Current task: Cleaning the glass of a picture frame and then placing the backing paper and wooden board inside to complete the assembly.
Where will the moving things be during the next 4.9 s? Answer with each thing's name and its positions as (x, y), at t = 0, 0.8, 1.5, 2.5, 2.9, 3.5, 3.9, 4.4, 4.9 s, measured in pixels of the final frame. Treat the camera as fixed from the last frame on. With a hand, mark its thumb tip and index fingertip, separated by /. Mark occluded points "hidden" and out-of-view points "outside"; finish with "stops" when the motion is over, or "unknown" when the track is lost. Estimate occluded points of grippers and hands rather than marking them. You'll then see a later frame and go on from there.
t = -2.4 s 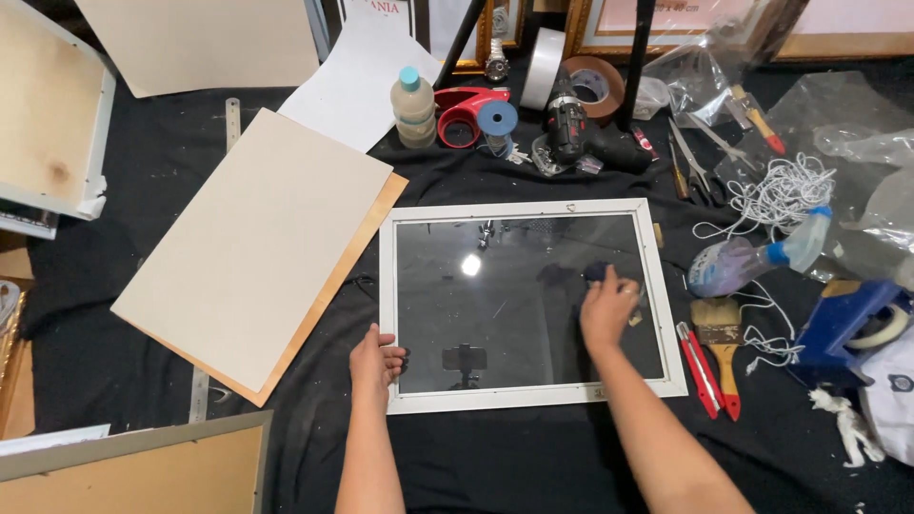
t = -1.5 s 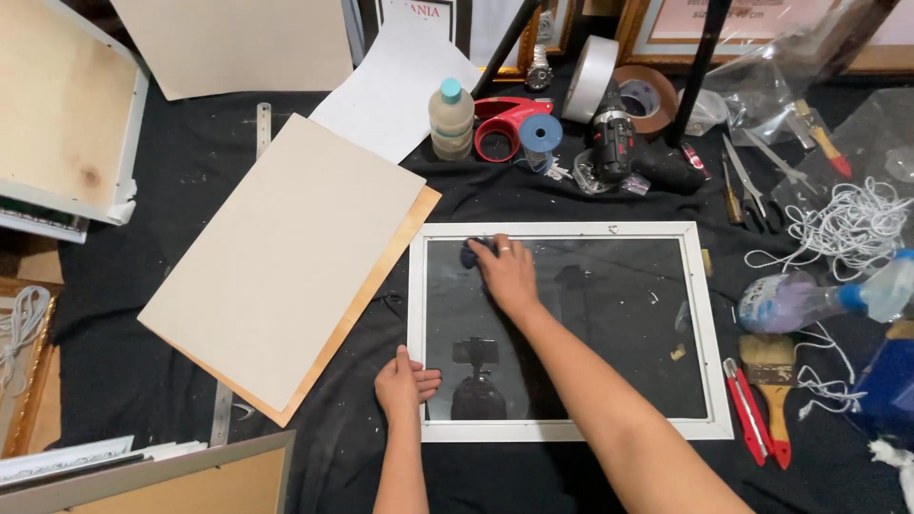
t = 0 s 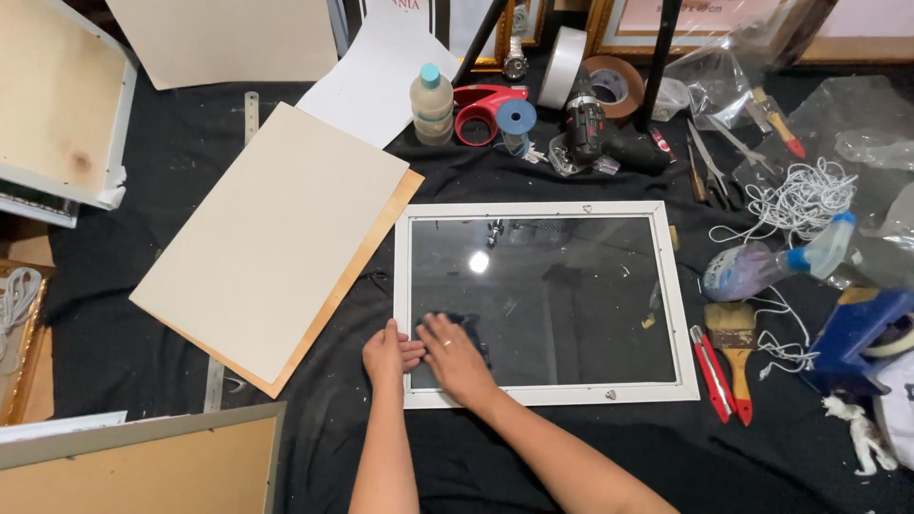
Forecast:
dark blue cleaning cloth: (460, 333) (441, 286) (569, 302) (737, 366) (738, 385) stops
cream backing paper sheet: (271, 238) (271, 238) (271, 238) (271, 238) (271, 238) (274, 245) (251, 224) (316, 309) (512, 373)
left hand: (393, 321)/(407, 338) (390, 322)/(406, 340) (393, 323)/(407, 338) (338, 383)/(345, 372) (331, 366)/(322, 362) (286, 367)/(274, 345) (168, 331)/(171, 320) (303, 419)/(306, 411) (422, 502)/(440, 503)
right hand: (427, 354)/(418, 326) (429, 305)/(432, 274) (552, 318)/(563, 294) (746, 386)/(754, 367) (547, 407)/(541, 397) (521, 426)/(517, 408) (527, 424)/(522, 416) (531, 411)/(522, 406) (723, 409)/(655, 379)

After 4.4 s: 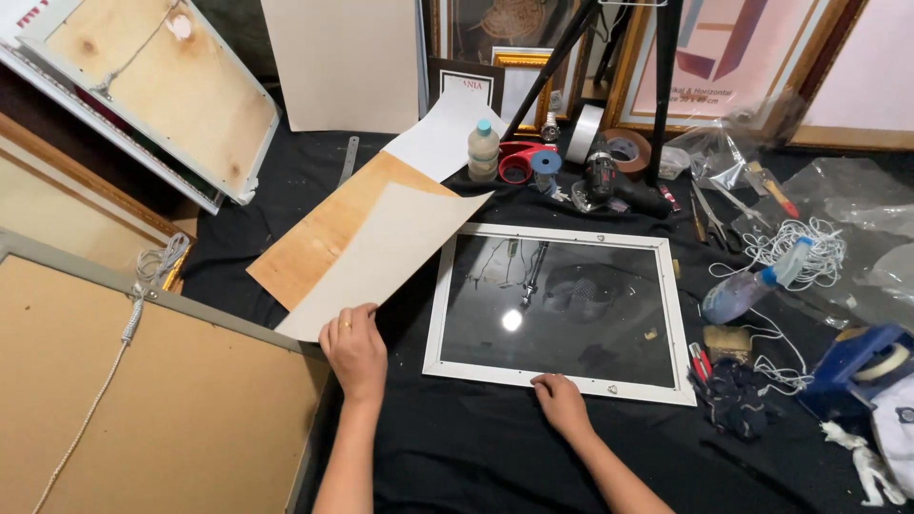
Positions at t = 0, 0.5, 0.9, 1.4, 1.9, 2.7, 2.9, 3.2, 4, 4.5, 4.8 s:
cream backing paper sheet: (386, 257) (524, 329) (562, 334) (570, 370) (568, 355) (561, 316) (567, 310) (565, 301) stops
left hand: (370, 312)/(373, 307) (441, 409)/(455, 411) (462, 371)/(478, 373) (441, 378)/(449, 381) (437, 374)/(433, 342) (433, 358)/(433, 344) (443, 363)/(442, 339) (439, 357)/(434, 337) (496, 392)/(483, 353) (498, 392)/(470, 348) (493, 375)/(472, 345)
right hand: (538, 383)/(532, 382) (695, 371)/(646, 362) (668, 387)/(655, 390) (691, 389)/(687, 381) (723, 399)/(687, 393) (675, 392)/(681, 386) (677, 384)/(689, 375) (670, 384)/(683, 368) (638, 392)/(638, 372) stops

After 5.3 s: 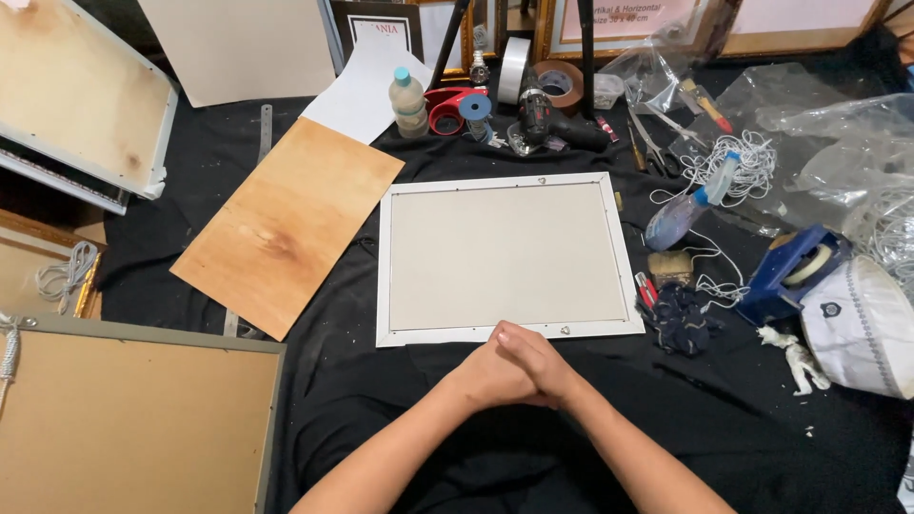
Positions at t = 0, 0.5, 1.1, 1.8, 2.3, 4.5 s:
left hand: (526, 369)/(522, 357) (506, 299)/(536, 273) (499, 311)/(533, 295) (562, 391)/(591, 344) (563, 413)/(556, 434) (513, 322)/(525, 320)
right hand: (501, 336)/(489, 356) (544, 306)/(485, 343) (544, 360)/(522, 357) (528, 324)/(484, 372) (532, 308)/(475, 378) (497, 313)/(481, 314)

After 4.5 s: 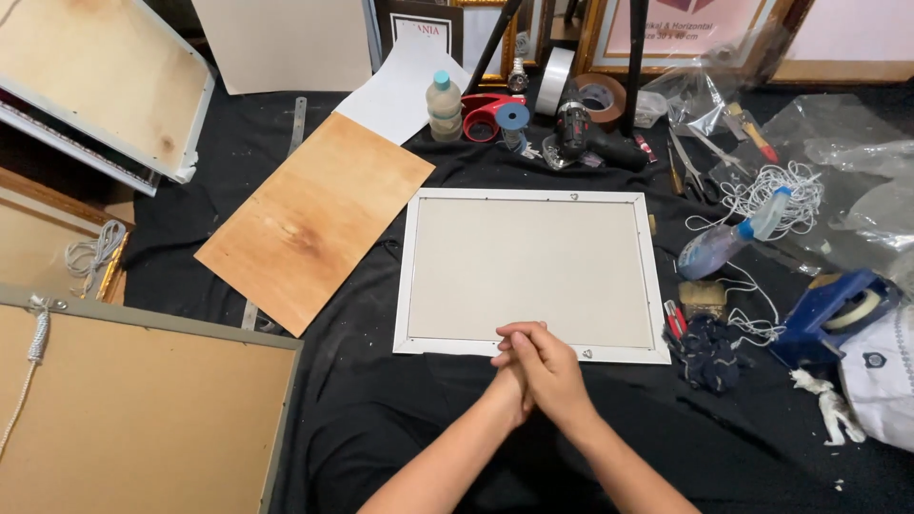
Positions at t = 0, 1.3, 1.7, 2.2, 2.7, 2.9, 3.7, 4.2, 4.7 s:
plywood backing board: (316, 220) (316, 220) (316, 220) (313, 211) (379, 224) (479, 250) (555, 251) (577, 272) (533, 281)
left hand: (536, 344)/(548, 343) (501, 326)/(502, 270) (370, 266)/(373, 268) (305, 259)/(330, 262) (355, 286)/(371, 282) (416, 308)/(427, 303) (388, 308)/(434, 289) (439, 310)/(444, 315) (433, 316)/(436, 316)
right hand: (524, 338)/(506, 335) (517, 314)/(545, 269) (541, 322)/(550, 294) (545, 343)/(548, 327) (558, 338)/(550, 339) (628, 328)/(606, 323) (698, 281)/(701, 291) (733, 258)/(725, 276) (676, 323)/(669, 325)

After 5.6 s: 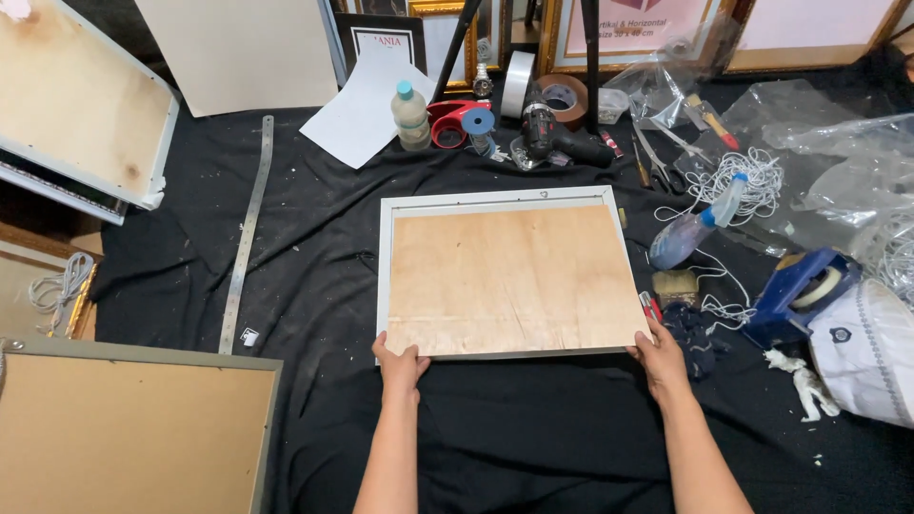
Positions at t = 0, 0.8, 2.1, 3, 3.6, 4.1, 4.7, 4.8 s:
left hand: (413, 347)/(381, 333) (408, 342)/(382, 325) (428, 352)/(383, 334) (435, 350)/(397, 325) (421, 335)/(391, 325) (402, 339)/(370, 340) (468, 349)/(449, 310) (467, 350)/(448, 315)
right hand: (638, 327)/(646, 315) (631, 319)/(640, 305) (610, 339)/(626, 317) (607, 343)/(620, 322) (617, 342)/(635, 323) (616, 344)/(642, 331) (632, 335)/(645, 320) (644, 341)/(659, 328)

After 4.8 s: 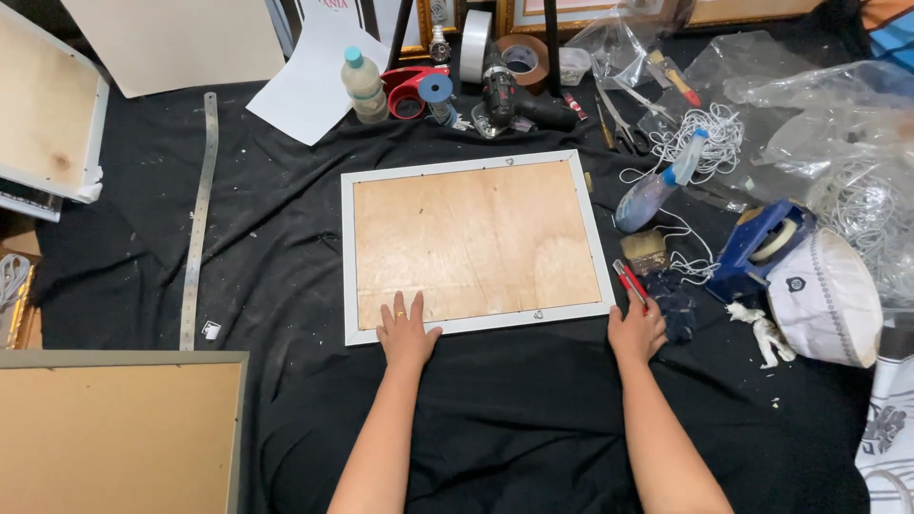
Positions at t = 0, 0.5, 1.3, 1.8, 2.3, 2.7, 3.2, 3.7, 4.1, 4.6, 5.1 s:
dark blue cleaning cloth: (671, 304) (671, 304) (678, 299) (704, 334) stops
left hand: (440, 331)/(419, 296) (440, 332)/(419, 297) (439, 333)/(419, 298) (440, 332)/(420, 297) (442, 332)/(419, 297) (442, 333)/(419, 298) (442, 333)/(419, 297) (442, 333)/(420, 297) (442, 333)/(420, 297) (417, 279)/(404, 270) (430, 193)/(416, 174)
right hand: (616, 307)/(630, 293) (626, 304)/(631, 285) (665, 298)/(666, 284) (654, 300)/(660, 286) (649, 306)/(665, 296) (546, 311)/(544, 304) (521, 313)/(528, 313) (520, 312)/(529, 312) (521, 311)/(530, 309) (477, 268)/(491, 275) (475, 260)/(487, 264)

